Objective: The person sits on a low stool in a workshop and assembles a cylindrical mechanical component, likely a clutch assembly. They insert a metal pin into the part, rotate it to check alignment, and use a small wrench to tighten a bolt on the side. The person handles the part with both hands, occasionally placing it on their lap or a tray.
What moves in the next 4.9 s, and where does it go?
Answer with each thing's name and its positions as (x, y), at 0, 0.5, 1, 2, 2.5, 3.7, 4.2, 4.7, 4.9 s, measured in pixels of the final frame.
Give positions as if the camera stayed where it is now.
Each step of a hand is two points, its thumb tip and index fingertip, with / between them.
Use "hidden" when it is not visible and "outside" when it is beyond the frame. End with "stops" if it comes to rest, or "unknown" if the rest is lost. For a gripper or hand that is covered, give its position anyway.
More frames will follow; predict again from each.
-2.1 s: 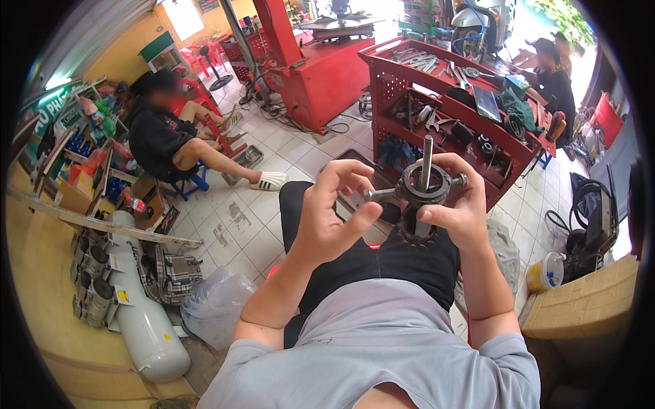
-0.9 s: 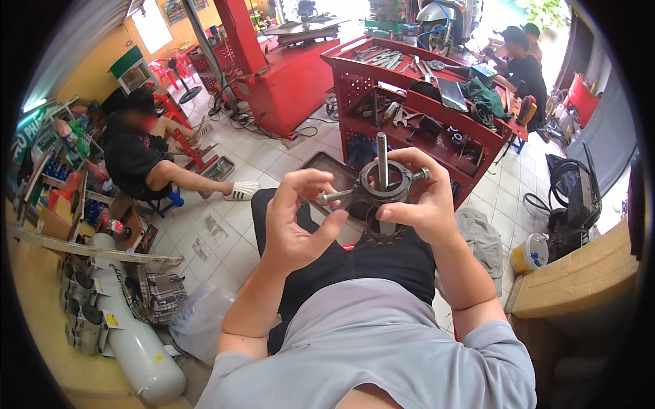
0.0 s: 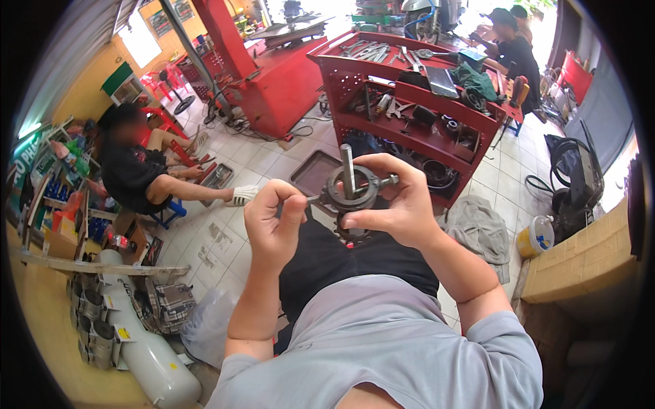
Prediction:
cylindrical metal assembly with central shaft and toothed end: (352, 195) (361, 183) (364, 186) (369, 188) (369, 186) (368, 186) (372, 182) stops
steel hex bolt: (312, 199) (308, 191) (310, 194) (323, 197) (322, 195) (321, 194) (324, 190) stops
steel hex bolt: (389, 181) (395, 170) (397, 171) (404, 172) (402, 170) (403, 171) (408, 167) stops
left hand: (298, 198)/(299, 194) (306, 198)/(293, 186) (305, 203)/(291, 184) (318, 211)/(308, 197) (321, 207)/(306, 185) (310, 196)/(309, 196) (320, 199)/(307, 183) (314, 203)/(304, 185) (312, 196)/(304, 188)
right hand: (344, 221)/(349, 165) (351, 211)/(355, 155) (353, 212)/(356, 156) (362, 212)/(364, 158) (362, 211)/(365, 158) (361, 213)/(365, 158) (365, 207)/(369, 151) stops

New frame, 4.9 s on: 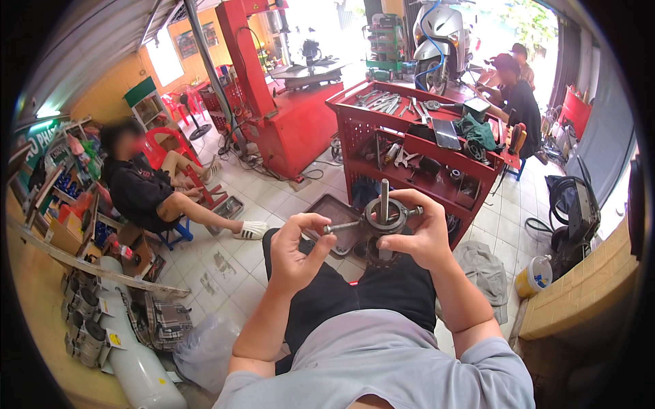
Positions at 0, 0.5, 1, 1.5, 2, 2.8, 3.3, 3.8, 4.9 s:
cylindrical metal assembly with central shaft and toothed end: (384, 223) (379, 226) (381, 225) (378, 227) (369, 230) (351, 245) (338, 242) (335, 187) (309, 198)
steel hex bolt: (342, 226) (336, 231) (330, 247) (333, 230) hidden hidden hidden hidden hidden
steel hex bolt: (414, 212) (410, 214) (413, 213) (408, 215) (399, 219) (380, 234) (354, 219) (341, 162) (305, 186)
left hand: (330, 233)/(323, 225) (327, 231)/(324, 232) (317, 229)/(317, 233) (323, 212)/(340, 215) (377, 265)/(364, 223) (379, 269)/(370, 241) (359, 251)/(355, 238) (341, 180)/(352, 177) (309, 189)/(313, 194)
right hand: (376, 244)/(382, 199) (371, 247)/(378, 201) (375, 246)/(381, 199) (370, 251)/(377, 202) (361, 256)/(369, 207) (348, 270)/(353, 224) (381, 198)/(350, 210) (362, 172)/(345, 181) (348, 251)/(354, 252)

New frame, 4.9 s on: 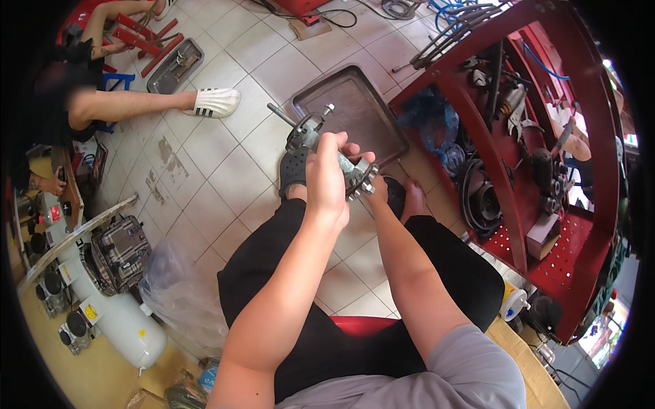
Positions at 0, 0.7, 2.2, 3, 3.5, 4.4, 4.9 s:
cylindrical metal assembly with central shaft and toothed end: (330, 156) (324, 151) outside outside stops
steel hex bolt: (326, 111) (317, 108) outside outside outside outside outside
left hand: (337, 132)/(343, 140) (328, 127)/(334, 140) outside outside stops
right hand: (359, 177)/(366, 178) (356, 191)/(357, 188) outside outside outside outside outside

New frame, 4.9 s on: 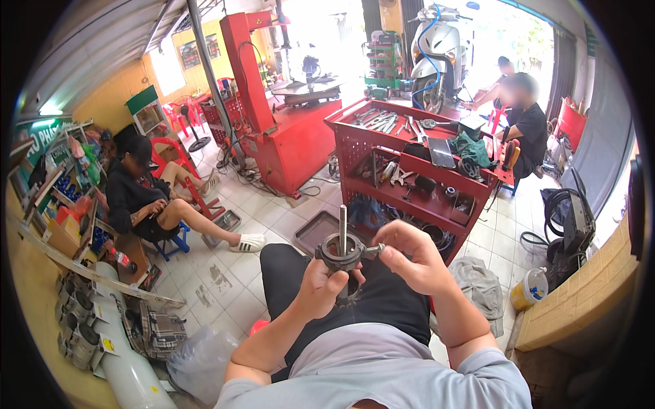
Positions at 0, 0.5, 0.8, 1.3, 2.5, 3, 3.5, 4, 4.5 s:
cylindrical metal assembly with central shaft and toothed end: (343, 261) (340, 258) (343, 260) (336, 266) (337, 285) stops
steel hex bolt: (376, 249) (374, 247) (375, 248) (371, 253) (375, 266) stops
left hand: (340, 274)/(356, 261) (339, 271)/(354, 258) (341, 274)/(355, 261) (352, 292)/(341, 248) (353, 309)/(336, 257) stops
right hand: (378, 258)/(377, 241) (376, 255)/(376, 238) (379, 255)/(377, 241) (380, 271)/(377, 247) (381, 275)/(379, 257) (382, 270)/(375, 254) (384, 272)/(375, 254) (381, 269)/(380, 254) (385, 269)/(383, 254)

